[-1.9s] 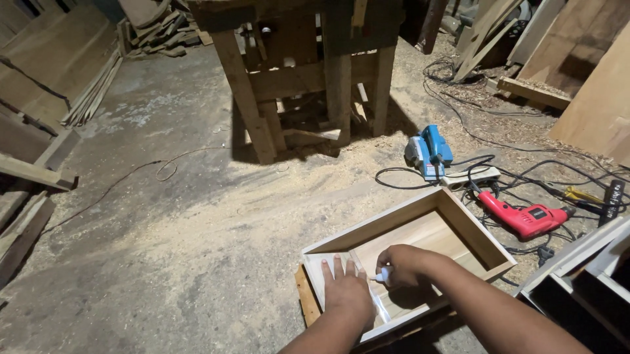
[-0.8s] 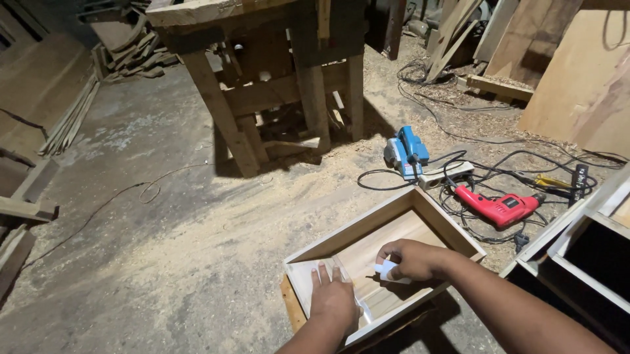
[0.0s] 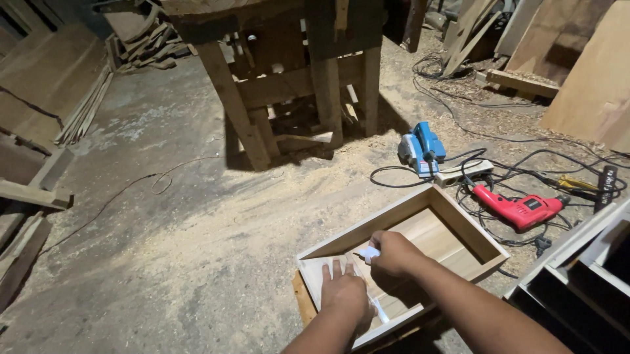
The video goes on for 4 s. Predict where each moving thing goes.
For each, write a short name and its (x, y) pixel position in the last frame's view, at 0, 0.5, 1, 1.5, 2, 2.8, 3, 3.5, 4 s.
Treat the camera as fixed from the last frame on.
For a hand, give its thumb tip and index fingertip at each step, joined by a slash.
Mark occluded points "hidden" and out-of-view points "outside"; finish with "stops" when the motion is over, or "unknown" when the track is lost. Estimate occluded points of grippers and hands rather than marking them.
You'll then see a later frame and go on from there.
small white glue bottle: (371, 255) (365, 252) (364, 252) (364, 251) (363, 250) (368, 251) (379, 251) (405, 253) (409, 273)
left hand: (373, 312)/(357, 288) (369, 315)/(352, 295) (367, 315)/(351, 299) (369, 314)/(351, 296) (369, 315)/(351, 297) (366, 311)/(357, 287) (363, 308)/(357, 291) (365, 311)/(362, 292) (369, 310)/(363, 289)
right hand: (375, 263)/(374, 255) (371, 259)/(372, 252) (369, 259)/(368, 252) (370, 256)/(368, 251) (370, 256)/(366, 254) (377, 256)/(374, 253) (385, 255)/(381, 250) (415, 259)/(403, 254) (417, 280)/(404, 274)

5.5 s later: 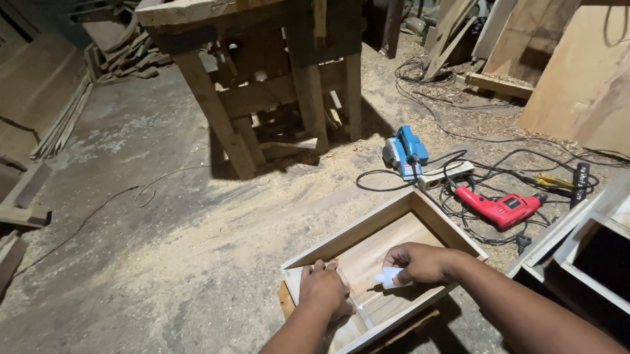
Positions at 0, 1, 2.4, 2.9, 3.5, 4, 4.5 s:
small white glue bottle: (391, 277) (392, 275) (396, 281) (398, 298) (396, 307) (389, 307) (386, 307)
left hand: (351, 312)/(343, 294) (353, 311)/(341, 290) (363, 328)/(348, 288) (366, 328)/(347, 291) (369, 328)/(350, 294) (366, 326)/(348, 297) (348, 327)/(347, 298)
right hand: (401, 283)/(389, 279) (402, 280)/(390, 276) (404, 288)/(394, 281) (408, 304)/(397, 299) (404, 315)/(400, 308) (398, 315)/(390, 309) (394, 313)/(392, 309)

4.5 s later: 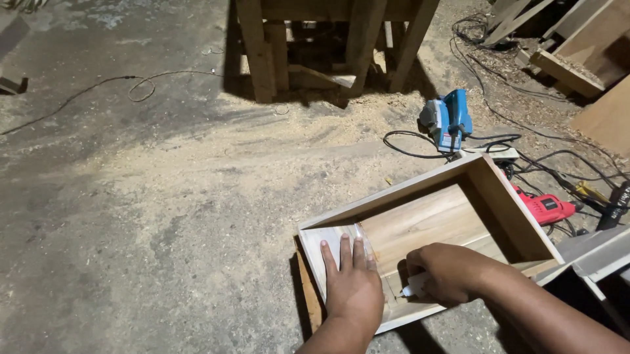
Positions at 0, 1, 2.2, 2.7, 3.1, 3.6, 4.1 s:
small white glue bottle: (415, 285) (411, 285) (410, 285) (424, 282) (429, 281) (427, 277) (426, 273)
left hand: (364, 292)/(366, 262) (382, 296)/(367, 262) (381, 296)/(367, 260) (381, 295)/(367, 260) (382, 296)/(365, 261) (384, 294)/(366, 257) (386, 294)/(362, 250)
right hand: (426, 294)/(421, 289) (412, 297)/(414, 285) (420, 294)/(412, 286) (434, 289)/(422, 283) (438, 290)/(427, 285) (437, 285)/(425, 277) (436, 282)/(424, 273)

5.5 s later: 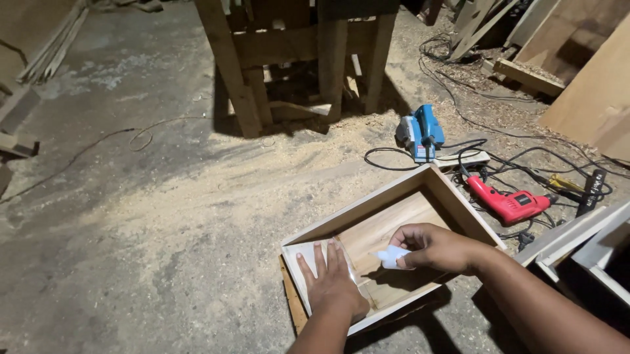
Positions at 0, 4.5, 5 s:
left hand: (357, 305)/(334, 249) (362, 312)/(331, 253) (350, 310)/(334, 272)

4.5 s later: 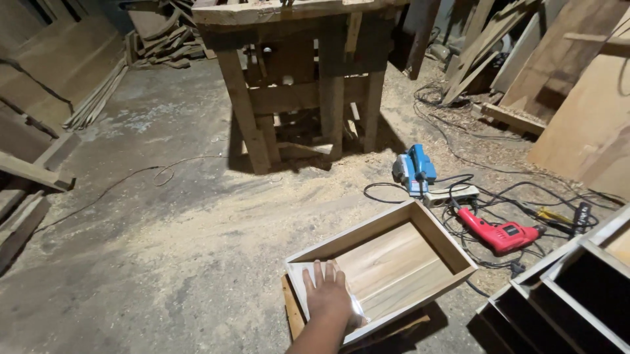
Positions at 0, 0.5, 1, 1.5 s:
left hand: (363, 325)/(336, 272) (353, 324)/(338, 290) (337, 332)/(344, 297) (328, 333)/(342, 294)

